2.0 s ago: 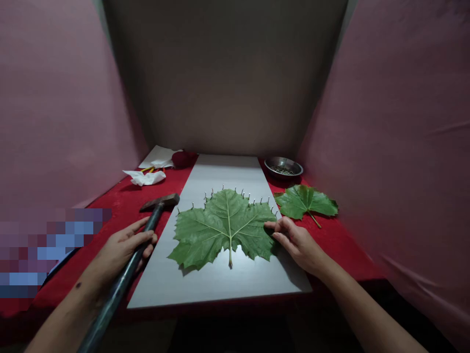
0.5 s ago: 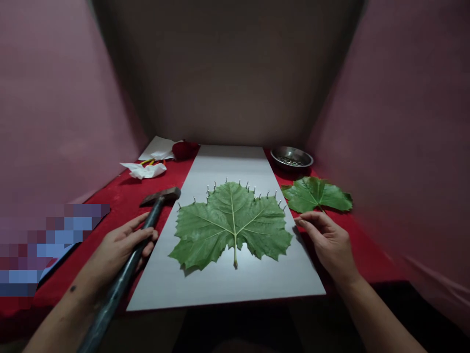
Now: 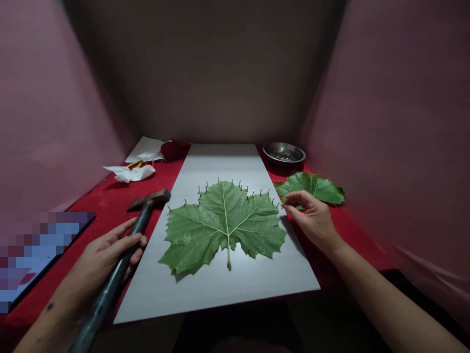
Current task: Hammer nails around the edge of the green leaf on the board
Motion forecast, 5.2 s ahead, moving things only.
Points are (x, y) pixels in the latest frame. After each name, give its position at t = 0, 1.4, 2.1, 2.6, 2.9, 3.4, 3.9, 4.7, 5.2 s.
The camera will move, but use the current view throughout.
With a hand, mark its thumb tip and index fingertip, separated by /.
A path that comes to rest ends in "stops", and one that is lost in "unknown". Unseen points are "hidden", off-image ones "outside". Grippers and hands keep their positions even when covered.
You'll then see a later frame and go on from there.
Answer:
hammer with dark handle: (129, 247) (130, 247) (133, 239) (135, 240) (135, 241) (134, 240) stops
small metal nail: (282, 205) (281, 207) hidden hidden hidden (287, 211) (288, 212) (287, 212) (293, 210)
right hand: (287, 205)/(286, 201) (286, 210)/(281, 205) (268, 227)/(270, 233) (262, 228)/(261, 234) (266, 223)/(264, 227) (290, 209)/(288, 210) (292, 211)/(287, 212) (295, 213)/(284, 208) (295, 213)/(293, 200)

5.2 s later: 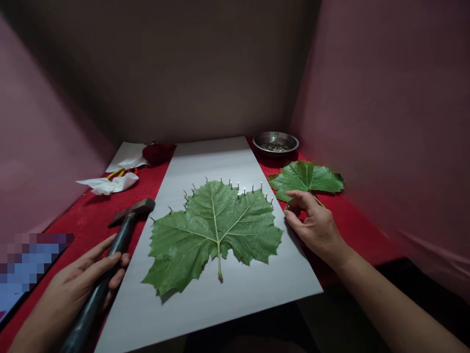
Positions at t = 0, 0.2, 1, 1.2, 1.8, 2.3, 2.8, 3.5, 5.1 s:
small metal nail: (287, 207) (287, 207) (283, 209) (283, 209) (274, 202) (271, 203) stops
right hand: (290, 210)/(286, 195) (289, 211)/(288, 202) (288, 210)/(285, 208) (286, 209)/(285, 209) (276, 202)/(277, 204) (275, 205)/(274, 206) (275, 204)/(273, 205) (273, 207)/(271, 206) (272, 207)/(270, 206)

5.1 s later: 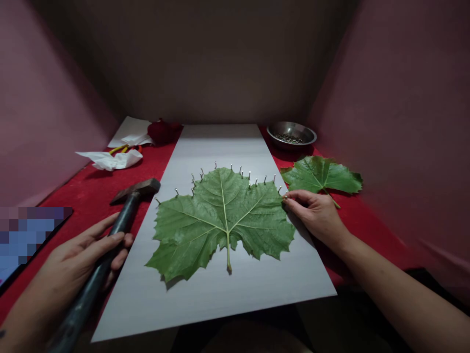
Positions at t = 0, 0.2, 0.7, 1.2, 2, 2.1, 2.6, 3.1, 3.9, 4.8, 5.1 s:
hammer with dark handle: (115, 240) (114, 240) (86, 247) (148, 240) (255, 227) (253, 226) (248, 232) (257, 227) (270, 228) (272, 216) (273, 228)
left hand: (133, 234)/(132, 219) (133, 234)/(132, 221) (118, 232)/(90, 208) unknown

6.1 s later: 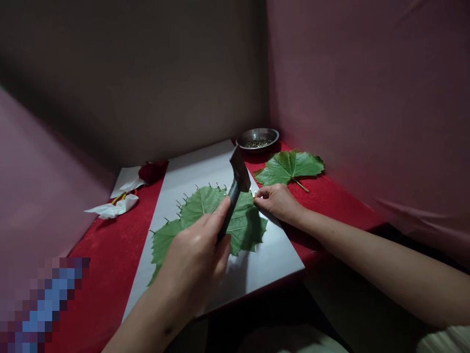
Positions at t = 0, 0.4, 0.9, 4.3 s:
hammer with dark handle: (223, 224) (229, 229) (221, 231) (101, 296)
left hand: (226, 234)/(232, 198) (230, 237)/(238, 203) (225, 237)/(232, 203) (117, 299)/(104, 269)
right hand: (257, 199)/(254, 202) (257, 199)/(254, 203) (257, 199)/(254, 202) (261, 191)/(266, 190)

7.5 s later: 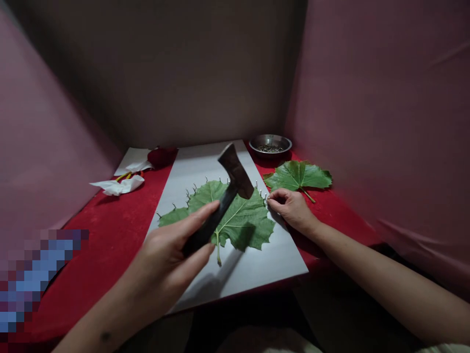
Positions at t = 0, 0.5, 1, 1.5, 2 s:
hammer with dark handle: hidden (247, 217) (248, 220) (245, 214) (242, 208)

